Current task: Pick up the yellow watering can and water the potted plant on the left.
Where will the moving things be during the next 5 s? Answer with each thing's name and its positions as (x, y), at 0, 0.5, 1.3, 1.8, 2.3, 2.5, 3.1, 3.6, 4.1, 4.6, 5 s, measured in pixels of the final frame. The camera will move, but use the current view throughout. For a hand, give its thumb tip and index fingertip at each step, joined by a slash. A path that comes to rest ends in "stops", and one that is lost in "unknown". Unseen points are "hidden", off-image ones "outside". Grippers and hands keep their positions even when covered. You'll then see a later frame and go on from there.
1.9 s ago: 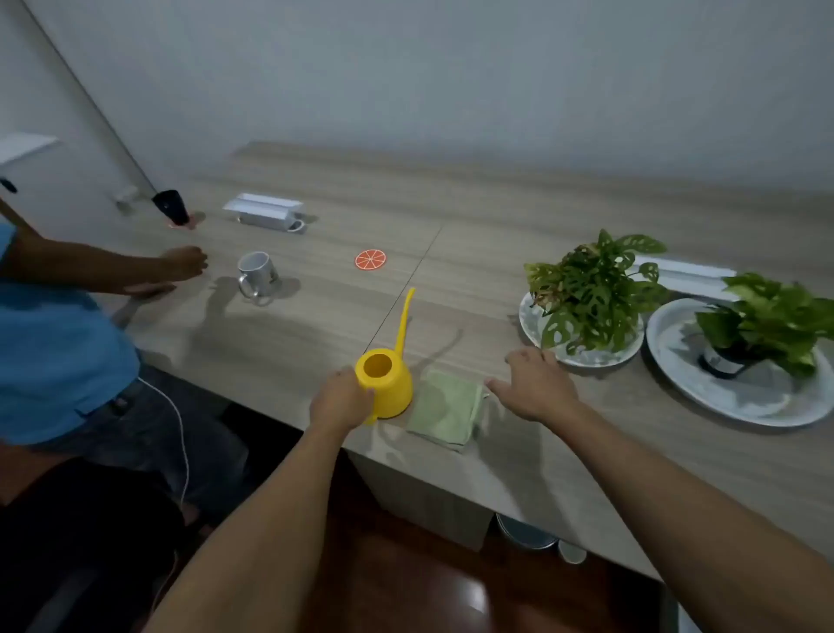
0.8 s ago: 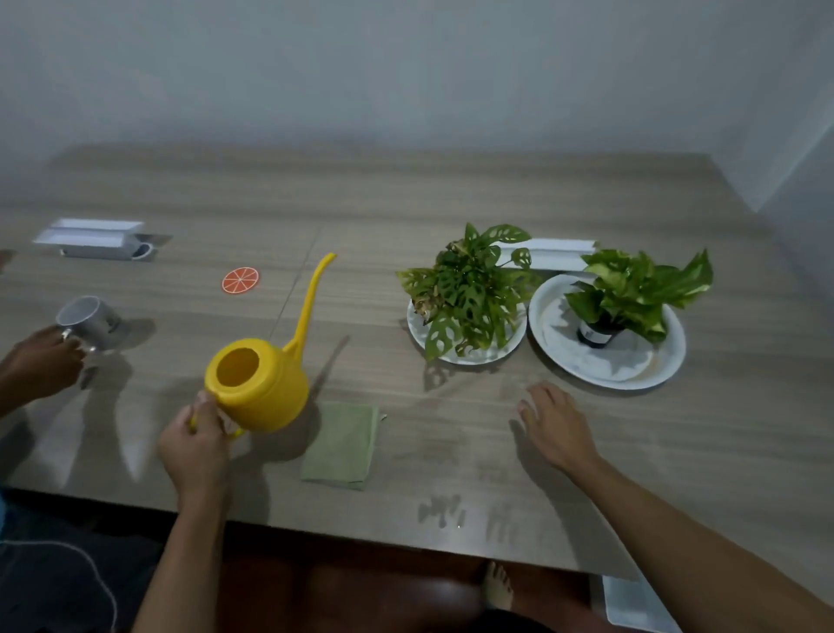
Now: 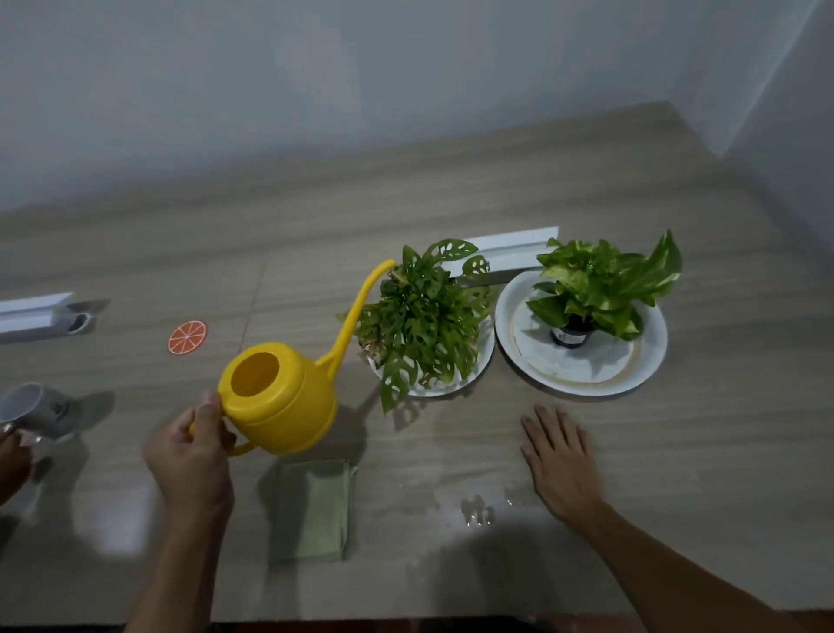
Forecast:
yellow watering can: (280, 398) (275, 379) (265, 379) (270, 375) (272, 367) (271, 362) (253, 369) (266, 356) (258, 341) (245, 357) (264, 350)
left hand: (208, 393)/(228, 428) (212, 358)/(219, 399) (207, 345)/(211, 386) (217, 333)/(217, 378) (218, 324)/(219, 371) (217, 320)/(224, 361) (202, 327)/(199, 375) (216, 309)/(209, 361) (205, 296)/(205, 345) (196, 304)/(194, 361) (215, 300)/(212, 350)
right hand: (528, 447)/(529, 425) (514, 441)/(518, 419) (474, 436)/(485, 401) stops

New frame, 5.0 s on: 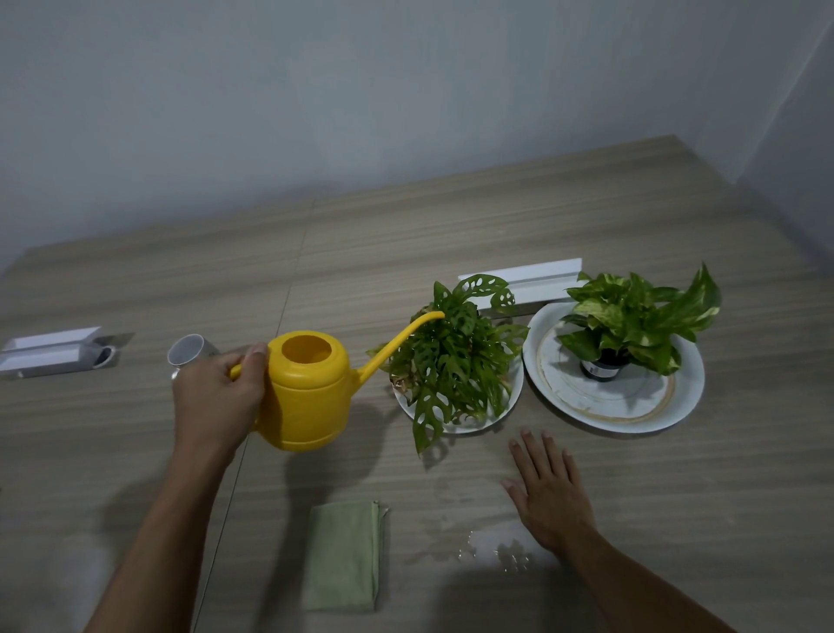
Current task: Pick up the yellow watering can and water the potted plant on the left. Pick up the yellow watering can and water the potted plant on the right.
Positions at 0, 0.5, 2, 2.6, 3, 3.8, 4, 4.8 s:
yellow watering can: (306, 392) (297, 379) (288, 380) (290, 385) (292, 385) (307, 421) (319, 429) (461, 370)
left hand: (260, 342)/(257, 393) (247, 329)/(243, 381) (245, 325)/(239, 377) (251, 325)/(243, 370) (253, 324)/(244, 373) (249, 377)/(254, 423) (256, 397)/(263, 441) (410, 319)/(393, 370)
right hand: (508, 480)/(518, 439) (508, 479)/(519, 439) (507, 480)/(519, 439) (509, 479)/(518, 441) (507, 480)/(518, 439) (517, 475)/(522, 436) (533, 473)/(534, 438) (701, 498)/(706, 462)

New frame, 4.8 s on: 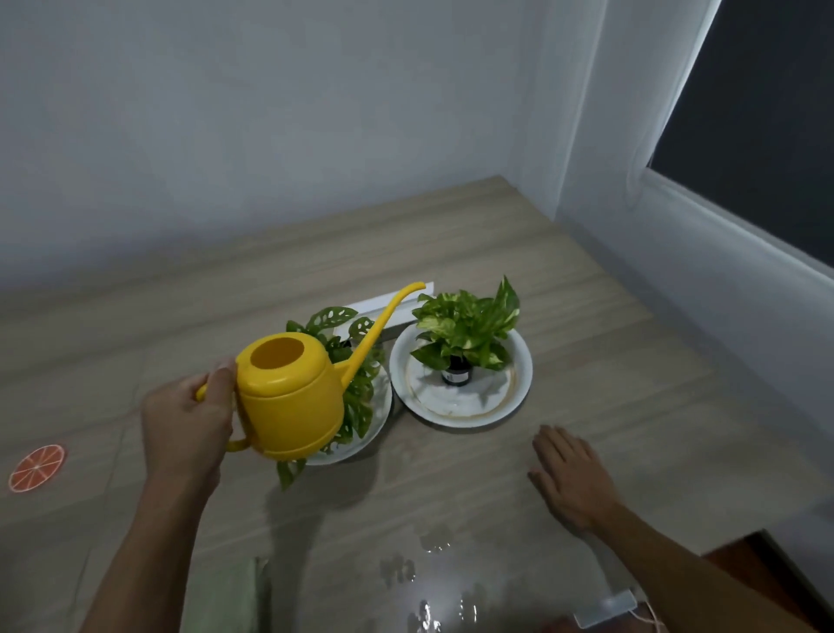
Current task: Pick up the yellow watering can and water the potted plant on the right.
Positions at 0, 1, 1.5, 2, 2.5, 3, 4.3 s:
yellow watering can: (291, 395) (376, 375) (381, 368) (374, 360) (370, 372) (372, 365) (370, 362)
left hand: (226, 356)/(222, 409) (328, 329)/(320, 385) (343, 316)/(333, 369) (333, 308)/(334, 360) (331, 317)/(327, 366) (335, 307)/(324, 352) (335, 299)/(322, 348)
right hand: (534, 465)/(536, 435) (546, 441)/(543, 411) (546, 441)/(542, 415) (547, 438)/(542, 409) (547, 440)/(543, 414) (546, 440)/(543, 411) (538, 429)/(538, 396)

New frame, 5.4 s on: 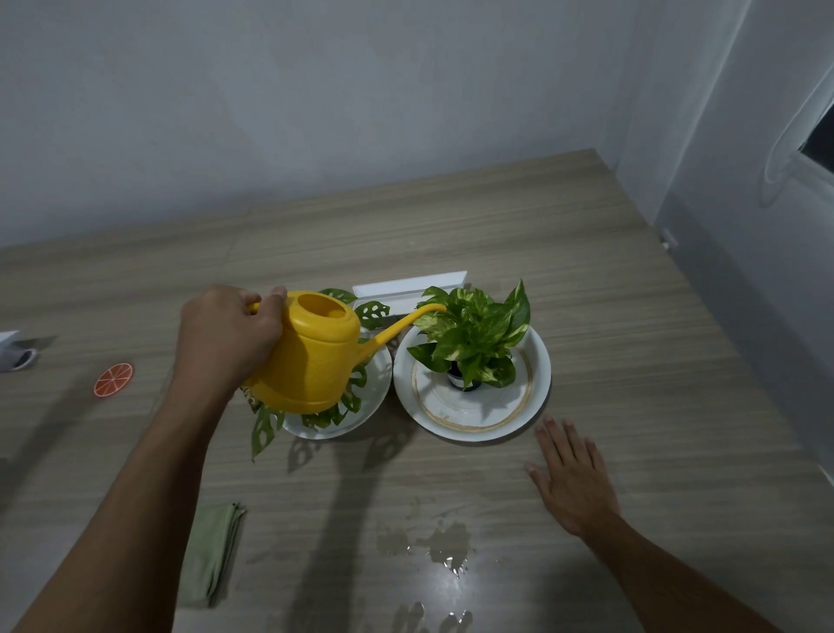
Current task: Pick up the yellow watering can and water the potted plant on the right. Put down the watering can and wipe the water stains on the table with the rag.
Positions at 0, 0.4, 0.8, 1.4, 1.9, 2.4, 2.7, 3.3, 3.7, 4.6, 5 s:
yellow watering can: (310, 354) (310, 351) (311, 346) (314, 342) (317, 357) (325, 410) (285, 429) (85, 531) (53, 567) (80, 562) (80, 562)
folded light green rag: (208, 552) (208, 552) (208, 552) (208, 552) (208, 552) (208, 552) (208, 552) (208, 552) (208, 552) (208, 552) (86, 583)
left hand: (283, 280)/(264, 331) (282, 276)/(272, 312) (286, 269)/(273, 295) (292, 264)/(278, 304) (285, 284)/(264, 335) (264, 374)/(257, 423) (212, 417)/(225, 460) outside/(6, 602) outside outside (200, 550)/(208, 513)
right hand: (533, 462)/(544, 424) (532, 463)/(543, 425) (531, 463)/(543, 424) (531, 462)/(544, 424) (532, 462)/(545, 423) (531, 462)/(546, 424) (517, 482)/(531, 446) (322, 537)/(336, 495) (241, 547)/(263, 504) (243, 540)/(264, 496) (265, 536)/(294, 490)

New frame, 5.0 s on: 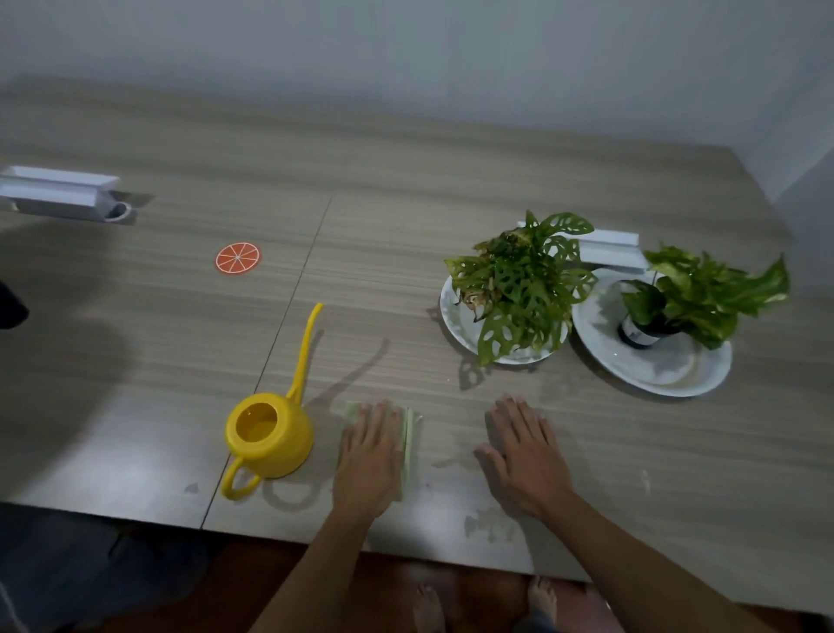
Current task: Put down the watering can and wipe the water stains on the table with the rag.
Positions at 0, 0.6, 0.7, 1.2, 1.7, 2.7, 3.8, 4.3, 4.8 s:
folded light green rag: (379, 450) (384, 448) (412, 476) (399, 466) (420, 440) (402, 423) (461, 417) (571, 449) (620, 477)
left hand: (397, 445)/(393, 413) (401, 450)/(391, 417) (436, 483)/(424, 444) (421, 467)/(404, 432) (441, 438)/(422, 406) (422, 423)/(407, 393) (477, 420)/(464, 389) (593, 455)/(583, 418) (647, 483)/(635, 442)
right hand: (486, 443)/(495, 407) (569, 452)/(576, 421) (587, 458)/(591, 427) (589, 467)/(593, 435) (591, 468)/(593, 436) (606, 470)/(609, 440) (616, 469)/(616, 440) (686, 476)/(680, 448) (691, 478)/(686, 446)

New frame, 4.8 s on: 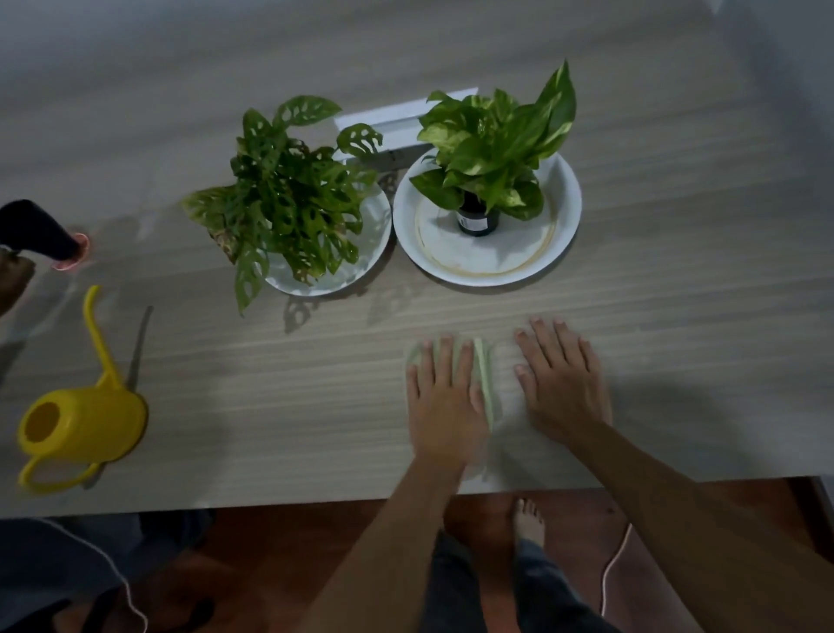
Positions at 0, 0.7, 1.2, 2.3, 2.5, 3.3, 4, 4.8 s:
folded light green rag: (451, 384) (362, 364) (408, 319) (475, 396) (471, 342) (556, 416) (556, 338) (633, 400)
left hand: (471, 385)/(462, 345) (378, 365)/(363, 332) (424, 318)/(413, 286) (503, 420)/(496, 370) (489, 360)/(485, 318) (589, 441)/(585, 388) (578, 357)/(572, 316) (669, 427)/(652, 370)
right hand: (524, 368)/(526, 334) (526, 366)/(525, 333) (526, 366)/(525, 331) (542, 357)/(540, 330) (606, 342)/(609, 317) (629, 342)/(628, 310) (684, 302)/(677, 278) (728, 299)/(725, 267)

